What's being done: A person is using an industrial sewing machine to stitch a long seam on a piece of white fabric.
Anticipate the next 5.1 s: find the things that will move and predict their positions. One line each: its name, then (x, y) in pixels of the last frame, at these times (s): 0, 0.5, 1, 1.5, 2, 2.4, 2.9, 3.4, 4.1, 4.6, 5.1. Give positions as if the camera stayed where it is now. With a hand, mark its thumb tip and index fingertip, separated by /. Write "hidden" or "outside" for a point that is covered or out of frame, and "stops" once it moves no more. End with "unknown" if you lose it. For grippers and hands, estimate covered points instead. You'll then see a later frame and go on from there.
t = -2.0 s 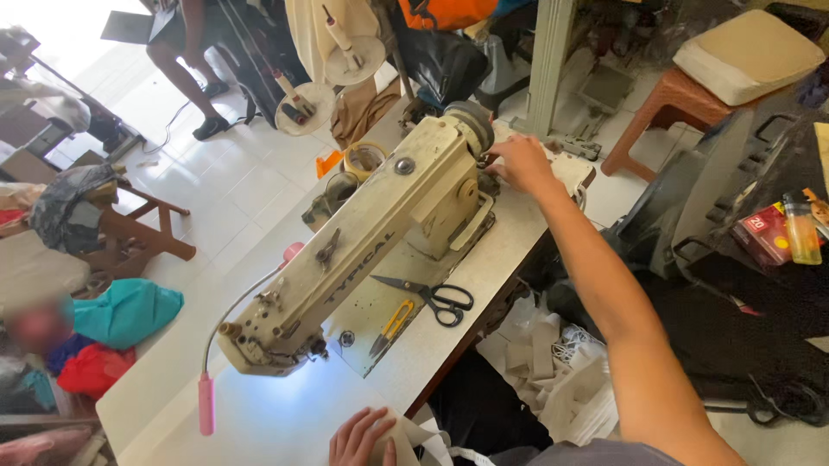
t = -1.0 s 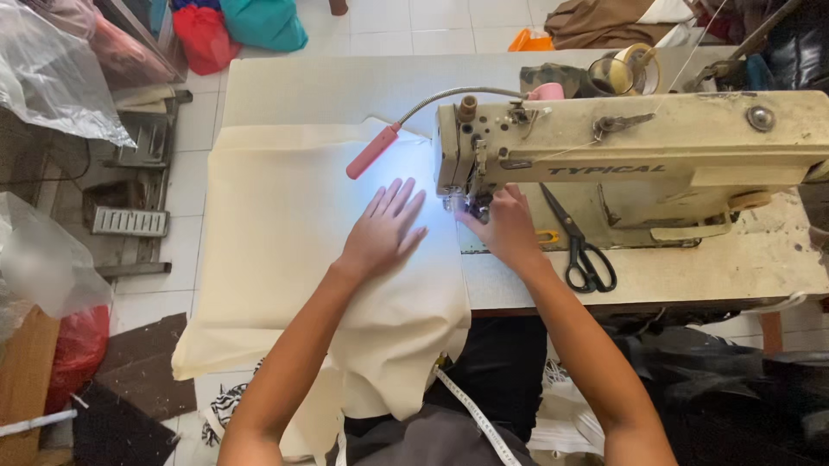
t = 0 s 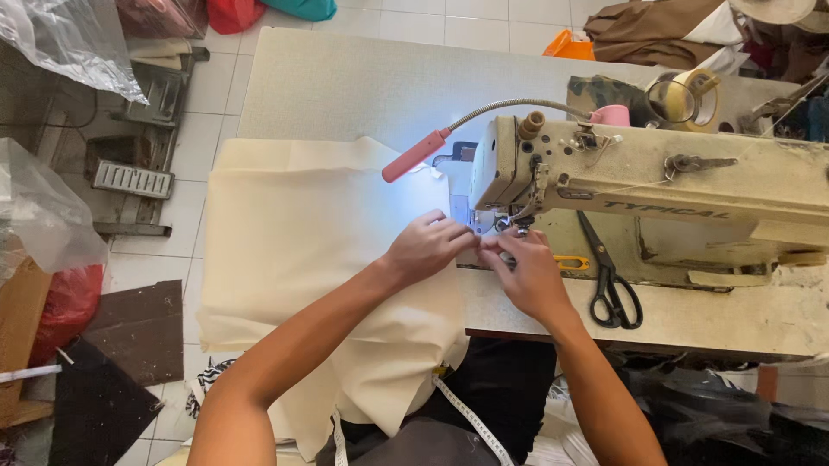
left hand: (474, 247)/(470, 245) (485, 262)/(477, 262) (485, 257)/(479, 257) (472, 260)/(472, 265) (474, 267)/(477, 269) (481, 284)/(488, 284) (484, 293)/(489, 293) (463, 255)/(481, 244) (426, 194)/(436, 184) (419, 186)/(424, 157) (400, 171)/(400, 139)

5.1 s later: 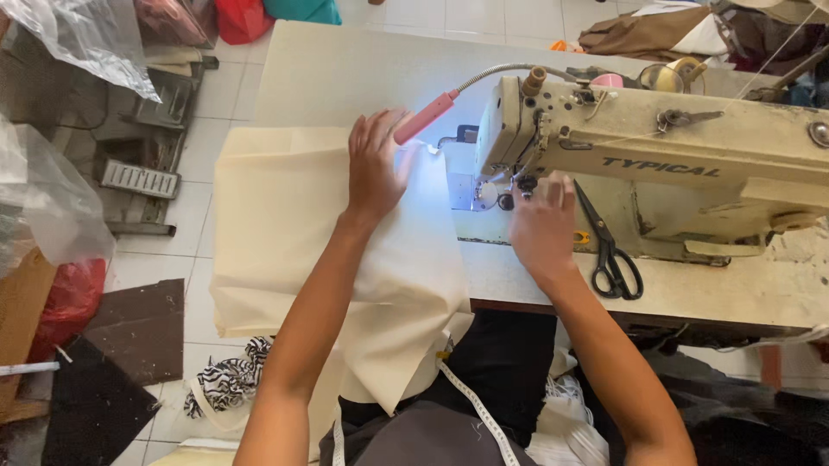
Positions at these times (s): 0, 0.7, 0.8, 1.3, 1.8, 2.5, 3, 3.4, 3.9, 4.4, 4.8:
white fabric piece: (337, 252) (347, 273) (341, 282) (330, 277) (351, 270) (361, 241) (358, 239) (352, 235) stops
left hand: (409, 149)/(409, 118) (387, 219)/(392, 227) (387, 253)/(391, 253) (386, 242)/(386, 239) (443, 198)/(443, 187) (466, 167)/(465, 162) (469, 168)/(466, 162) (470, 169)/(469, 163) (466, 181)/(468, 139) (455, 259)/(474, 231) (452, 257)/(474, 233)
right hand: (521, 209)/(513, 187) (439, 226)/(432, 218) (450, 221)/(435, 217) (437, 232)/(435, 221) (458, 249)/(469, 232) (476, 231)/(478, 210) (477, 230)/(480, 210) (476, 230)/(479, 209) (476, 237)/(481, 215) (611, 240)/(634, 228) (687, 255)/(698, 244)

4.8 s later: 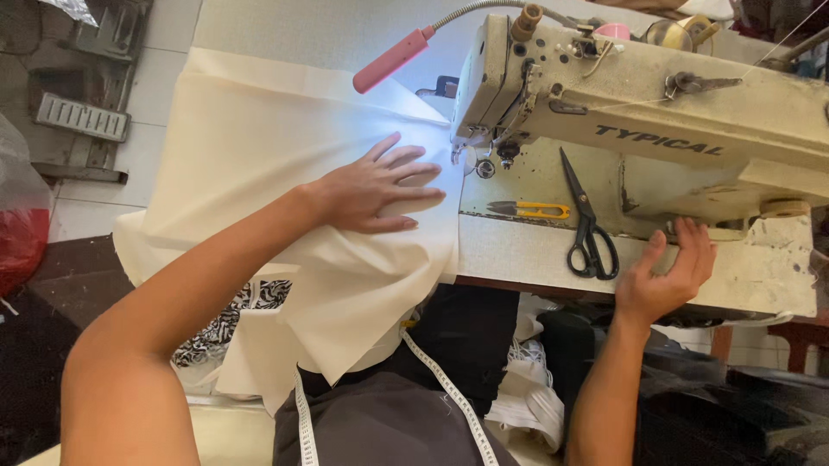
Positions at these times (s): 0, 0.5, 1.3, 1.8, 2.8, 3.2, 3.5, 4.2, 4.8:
white fabric piece: (304, 194) (307, 186) (305, 187) (310, 193) (321, 190) (322, 220) (331, 219) (325, 220) (315, 207)
left hand: (415, 224)/(442, 198) (412, 221)/(442, 193) (413, 214)/(441, 188) (411, 216)/(430, 182) (350, 348)/(372, 311) (367, 384)/(371, 382) (383, 403)/(394, 404) (384, 242)/(358, 267) (406, 256)/(372, 258)
right hand: (666, 235)/(678, 224) (675, 235)/(669, 221) (819, 208)/(826, 206) unknown

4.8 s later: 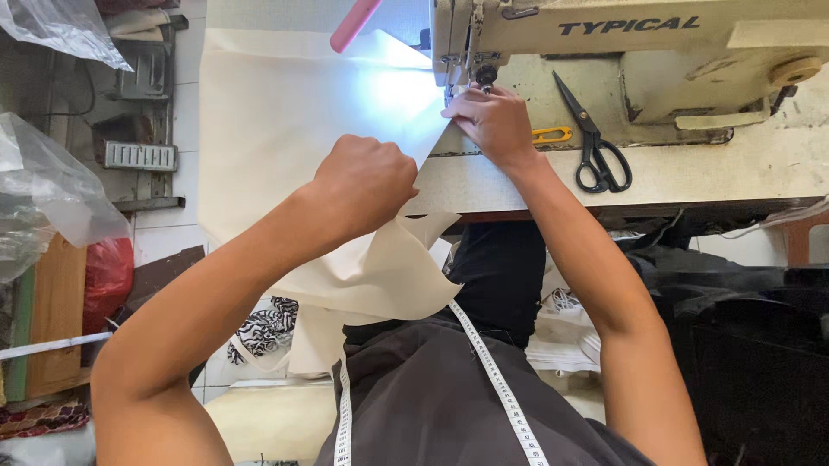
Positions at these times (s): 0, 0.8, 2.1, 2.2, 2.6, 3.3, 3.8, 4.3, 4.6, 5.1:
white fabric piece: (324, 162) (330, 156) (326, 148) (326, 145) (322, 133) (326, 126) (325, 121) (326, 117) (325, 116) (322, 103)
left hand: (411, 190)/(380, 197) (458, 212)/(446, 207) (416, 163)/(436, 142) (416, 156)/(435, 134) (417, 136)/(434, 111) (324, 133)/(310, 101) (311, 123)/(304, 88) (411, 197)/(434, 183) (409, 192)/(434, 178) (406, 164)/(433, 150)
right hand: (446, 112)/(443, 112) (458, 202)/(455, 202) (458, 151)/(453, 154) (457, 144)/(452, 147) (457, 128)/(451, 128) (458, 182)/(445, 175) (458, 191)/(444, 186) (459, 203)/(447, 196) (458, 197)/(448, 192) (455, 164)/(446, 164)

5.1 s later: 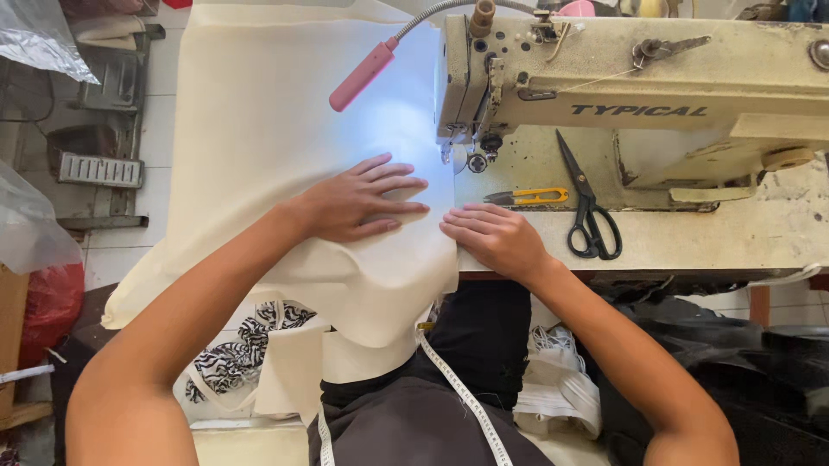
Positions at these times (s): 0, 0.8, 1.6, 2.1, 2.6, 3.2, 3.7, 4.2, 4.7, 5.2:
white fabric piece: (311, 162) (307, 205) (307, 240) (309, 246) (301, 240) (306, 229) (316, 232) (323, 230) (299, 207) (303, 215)
left hand: (399, 227)/(427, 212) (397, 200)/(423, 185) (425, 360)/(420, 340) unknown
right hand: (451, 231)/(441, 231) (448, 243)/(435, 235) (442, 282)/(433, 278) (462, 257)/(430, 262) (437, 281)/(425, 278) (455, 294)/(433, 277) (461, 293)/(437, 278) (439, 271)/(436, 268) (415, 252)/(422, 246) (447, 230)/(438, 231)

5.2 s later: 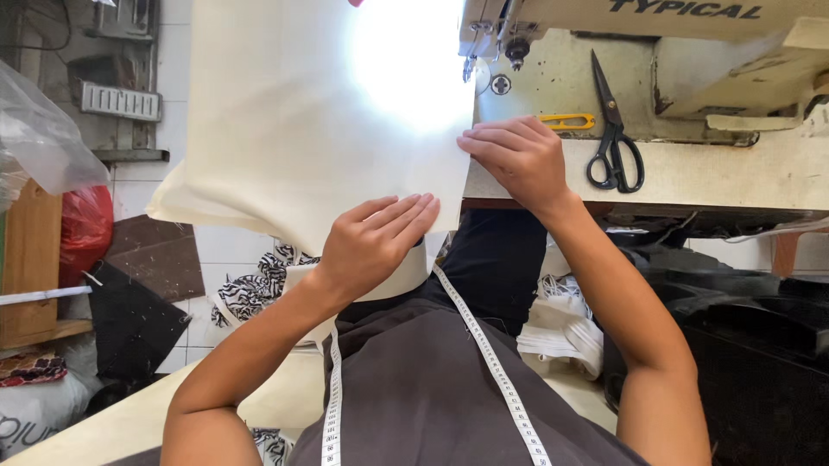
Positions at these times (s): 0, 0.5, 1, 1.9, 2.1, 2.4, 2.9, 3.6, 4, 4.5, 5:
white fabric piece: (324, 116) (325, 108) (325, 78) (318, 81) (317, 81) (316, 70) (317, 47) (329, 66) (330, 54) (321, 57) (321, 60)
left hand: (421, 217)/(437, 206) (439, 244)/(451, 229) (430, 199)/(447, 165) (425, 173)/(449, 134) (423, 168)/(449, 129) (423, 154)/(451, 114) (426, 124)/(449, 85) (328, 81)/(310, 37) (318, 77)/(312, 15) (446, 125)/(455, 85) (445, 121)/(457, 86)
right hand: (468, 143)/(459, 144) (468, 186)/(457, 183) (467, 192)/(459, 194) (464, 161)/(459, 163) (465, 157)/(458, 157) (465, 145)/(456, 144) (468, 116)/(459, 115) (469, 133)/(461, 132) (471, 148)/(460, 143) stops

